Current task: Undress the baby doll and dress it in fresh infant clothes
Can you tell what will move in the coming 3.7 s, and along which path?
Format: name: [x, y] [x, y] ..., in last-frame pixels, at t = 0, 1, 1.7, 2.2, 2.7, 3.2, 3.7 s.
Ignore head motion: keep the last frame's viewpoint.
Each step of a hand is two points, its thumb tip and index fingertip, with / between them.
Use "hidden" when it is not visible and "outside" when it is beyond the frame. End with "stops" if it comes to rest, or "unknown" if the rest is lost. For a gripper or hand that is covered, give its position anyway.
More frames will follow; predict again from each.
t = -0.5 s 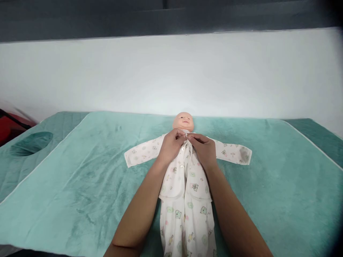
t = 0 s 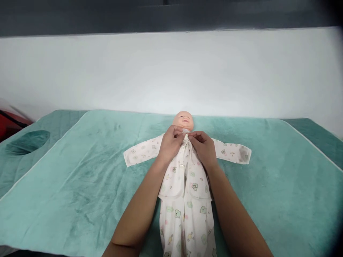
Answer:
left hand: [186, 134]/[182, 132] [187, 146]/[187, 149] [190, 147]/[188, 148] [191, 149]/[186, 150] [188, 149]/[185, 146] [186, 170]/[183, 172] [189, 164]/[187, 165]
right hand: [191, 137]/[190, 135] [194, 147]/[197, 155] [192, 151]/[188, 146] [189, 157]/[187, 144] [194, 148]/[195, 152] [192, 171]/[197, 179] [190, 165]/[190, 168]

